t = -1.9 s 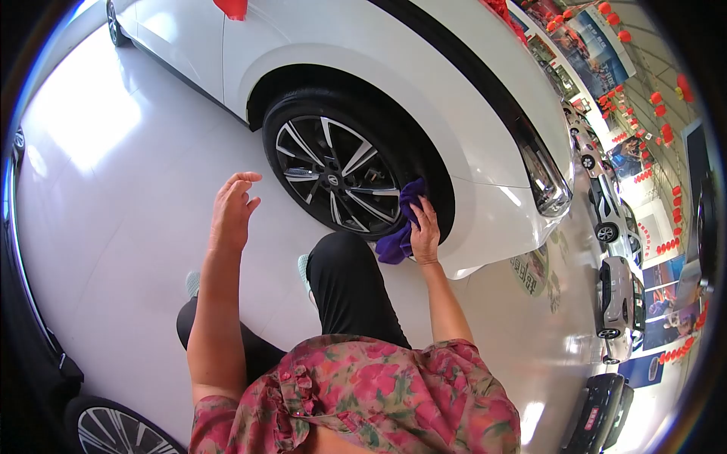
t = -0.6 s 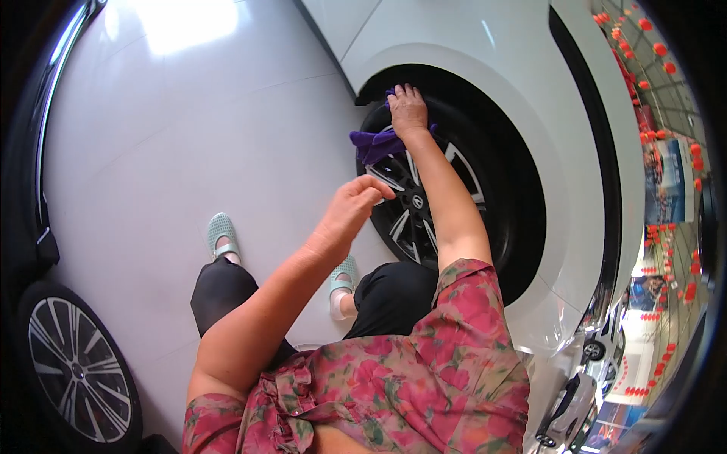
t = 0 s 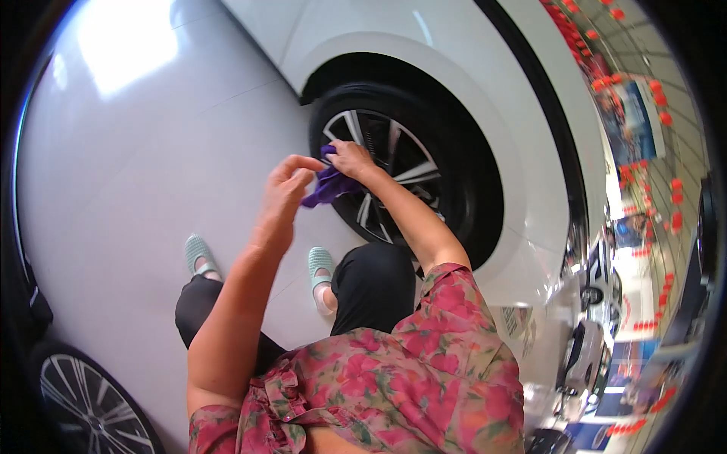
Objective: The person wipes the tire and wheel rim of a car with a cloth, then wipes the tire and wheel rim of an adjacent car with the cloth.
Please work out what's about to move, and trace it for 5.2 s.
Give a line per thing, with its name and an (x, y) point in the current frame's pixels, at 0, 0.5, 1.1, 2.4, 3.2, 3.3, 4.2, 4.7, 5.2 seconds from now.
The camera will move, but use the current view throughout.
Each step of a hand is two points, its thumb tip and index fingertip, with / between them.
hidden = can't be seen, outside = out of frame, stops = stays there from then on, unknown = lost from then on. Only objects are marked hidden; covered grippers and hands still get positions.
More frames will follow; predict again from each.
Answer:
purple cloth: (331, 182) (343, 200) (314, 188) (333, 197) (314, 196) (303, 199) (345, 164) (333, 185) (335, 167)
left hand: (314, 177)/(321, 173) (340, 227)/(317, 214) (280, 172)/(281, 151) (292, 182)/(291, 162) (297, 158)/(296, 156) (292, 156)/(291, 155) (286, 180)/(296, 168) (325, 191)/(328, 182) (310, 172)/(319, 153)
right hand: (328, 153)/(331, 148) (367, 153)/(362, 149) (337, 162)/(336, 142) (344, 172)/(339, 164) (333, 178)/(317, 169) (335, 181)/(314, 173) (358, 160)/(346, 133) (349, 166)/(348, 153) (350, 172)/(370, 135)

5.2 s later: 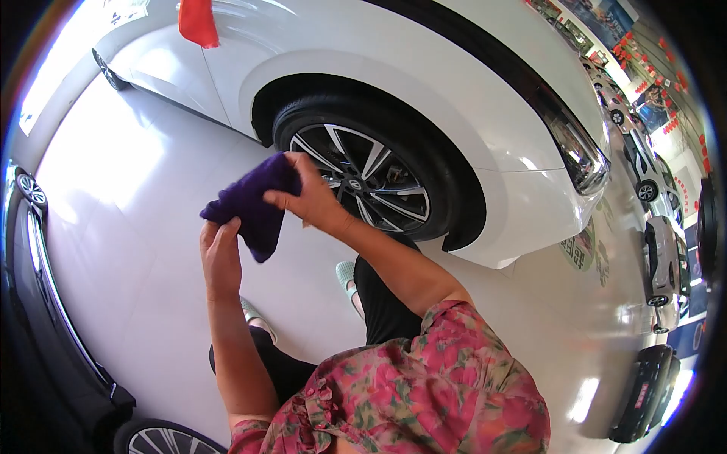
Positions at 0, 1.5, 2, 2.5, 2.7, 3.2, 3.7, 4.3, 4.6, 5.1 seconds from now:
purple cloth: (253, 204) (281, 103) (379, 150) (389, 161) (365, 154) (324, 145) (423, 202) (395, 161) (381, 153) (426, 188)
left hand: (230, 220)/(235, 201) (271, 207)/(281, 204) (261, 214)/(269, 209) (249, 216)/(258, 209) (250, 207)/(258, 201) (272, 204)/(274, 199) (273, 214)/(277, 207) (274, 218)/(277, 212) (274, 211)/(276, 205) (292, 211)/(296, 206)
right hand: (267, 202)/(277, 159) (290, 93)/(291, 89) (398, 135)/(392, 107) (394, 147)/(379, 122) (356, 132)/(340, 107) (302, 122)/(289, 116) (438, 189)/(434, 165) (405, 131)/(416, 106) (371, 91)/(381, 75) (448, 176)/(461, 150)

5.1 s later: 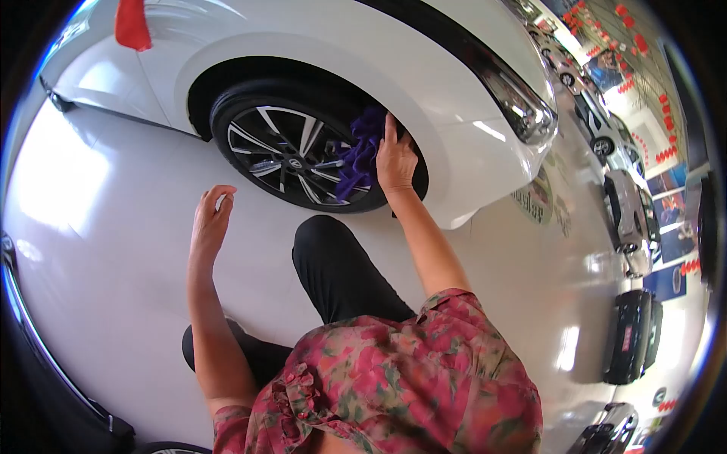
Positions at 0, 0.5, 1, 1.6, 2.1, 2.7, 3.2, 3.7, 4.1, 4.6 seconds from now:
purple cloth: (361, 153) (389, 215) (366, 165) (367, 211) (358, 222) (347, 216) (345, 197) (348, 203) (351, 215) (351, 198)
left hand: (229, 194)/(233, 190) (236, 205)/(240, 199) (241, 206)/(241, 200) (244, 219)/(242, 212) (246, 220)/(244, 212) (245, 216)/(243, 210) (253, 218)/(253, 211) stops
right hand: (383, 139)/(393, 111) (403, 201)/(413, 190) (384, 159)/(398, 138) (392, 197)/(407, 194) (374, 204)/(365, 205) (367, 203)/(352, 199) (369, 176)/(357, 172) (351, 191)/(357, 186) (358, 208)/(351, 212) (368, 176)/(363, 175)

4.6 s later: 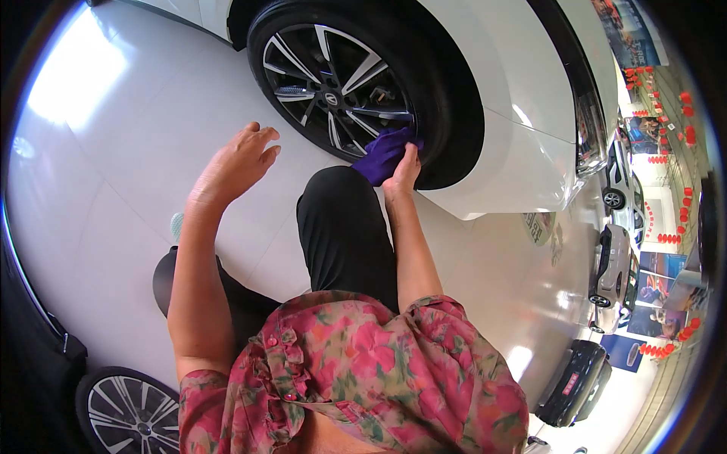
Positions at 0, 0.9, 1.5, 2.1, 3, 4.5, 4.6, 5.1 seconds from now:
purple cloth: (384, 155) (382, 156) (376, 166) (350, 160) (332, 55) (400, 187) (417, 214) (413, 229)
left hand: (274, 147)/(273, 137) (265, 147)/(264, 137) (262, 149)/(261, 138) (249, 147)/(247, 136) (256, 153)/(251, 145) (259, 167)/(256, 153) (267, 177)/(267, 161) (383, 263)/(381, 214)
right hand: (412, 140)/(404, 137) (405, 141)/(395, 140) (388, 155)/(387, 157) (356, 155)/(360, 160) (341, 5)/outside (428, 171)/(419, 153) (448, 193)/(442, 171) (424, 282)/(445, 275)

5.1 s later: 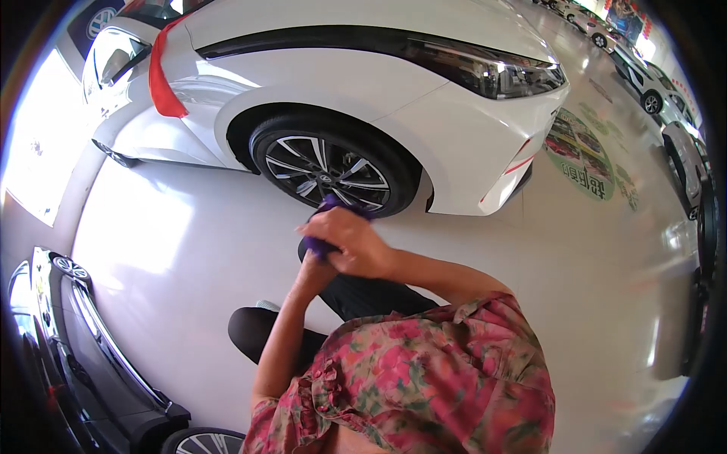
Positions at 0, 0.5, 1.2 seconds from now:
purple cloth: (327, 221) (258, 276) (224, 247)
left hand: (346, 258)/(331, 227) (285, 294)/(269, 270) (196, 248)/(217, 231)
right hand: (333, 247)/(306, 227) (271, 277)/(238, 249) (230, 269)/(232, 222)

